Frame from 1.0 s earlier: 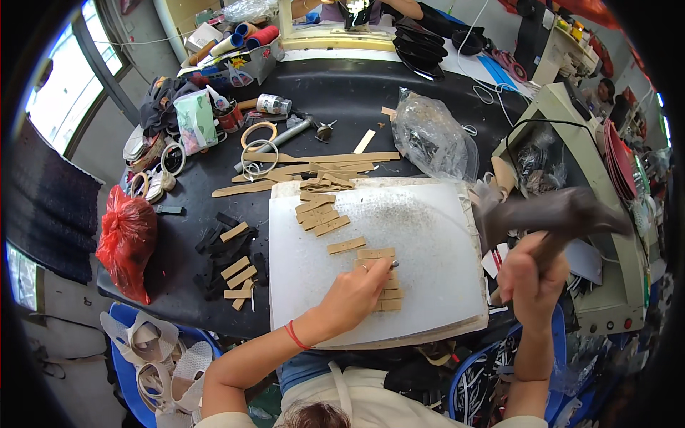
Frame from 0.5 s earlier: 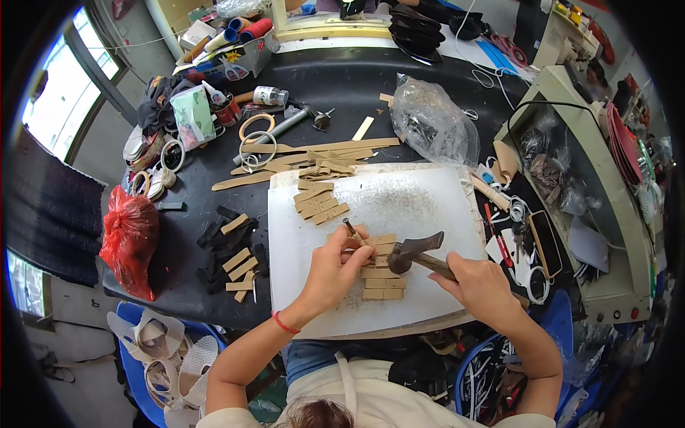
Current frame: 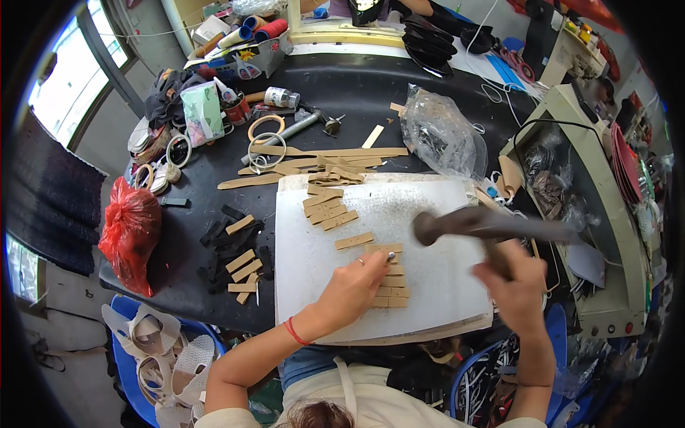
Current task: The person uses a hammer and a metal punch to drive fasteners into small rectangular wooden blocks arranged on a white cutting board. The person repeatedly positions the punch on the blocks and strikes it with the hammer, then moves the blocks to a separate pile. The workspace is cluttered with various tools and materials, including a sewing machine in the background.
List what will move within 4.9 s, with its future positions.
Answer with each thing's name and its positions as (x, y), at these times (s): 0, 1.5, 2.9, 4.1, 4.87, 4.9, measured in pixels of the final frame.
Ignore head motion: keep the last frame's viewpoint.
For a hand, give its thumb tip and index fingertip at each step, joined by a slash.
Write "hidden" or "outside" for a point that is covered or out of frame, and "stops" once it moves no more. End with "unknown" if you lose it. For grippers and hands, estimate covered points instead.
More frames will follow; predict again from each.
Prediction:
hammer with wooden handle: (487, 238) (460, 259) (434, 279) (440, 295) (445, 279) (439, 292)
thin metal punch: (390, 258) (399, 269) (374, 254) (369, 262) (392, 279) (391, 279)
left hand: (384, 271)/(383, 261) (394, 282)/(392, 272) (381, 270)/(379, 258) (381, 279)/(380, 267) (385, 291)/(383, 284) (384, 290)/(381, 283)
right hand: (469, 265)/(485, 257) (456, 282)/(481, 276) (442, 297)/(463, 292) (448, 309)/(467, 305) (452, 301)/(470, 294) (451, 307)/(468, 300)

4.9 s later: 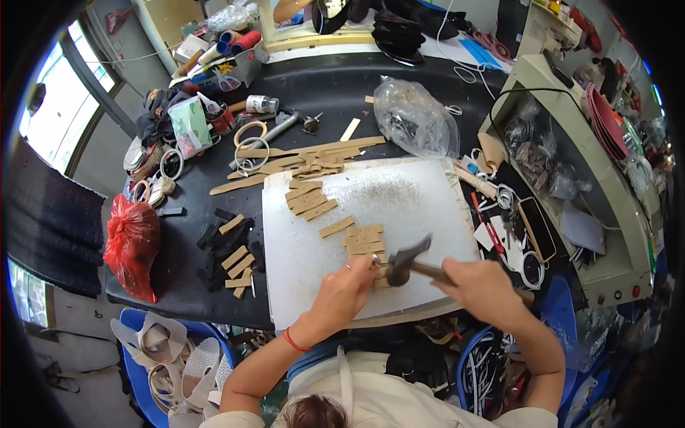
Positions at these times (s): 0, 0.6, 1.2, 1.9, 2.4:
hammer with wooden handle: (424, 269) (426, 277) (427, 285) (438, 273) (461, 241)
thin metal punch: (376, 261) (364, 266) (373, 262) (363, 269) (351, 257)
right hand: (438, 283)/(454, 275) (436, 289)/(453, 282) (440, 299)/(456, 289) (444, 289)/(460, 278) (462, 251)/(477, 246)

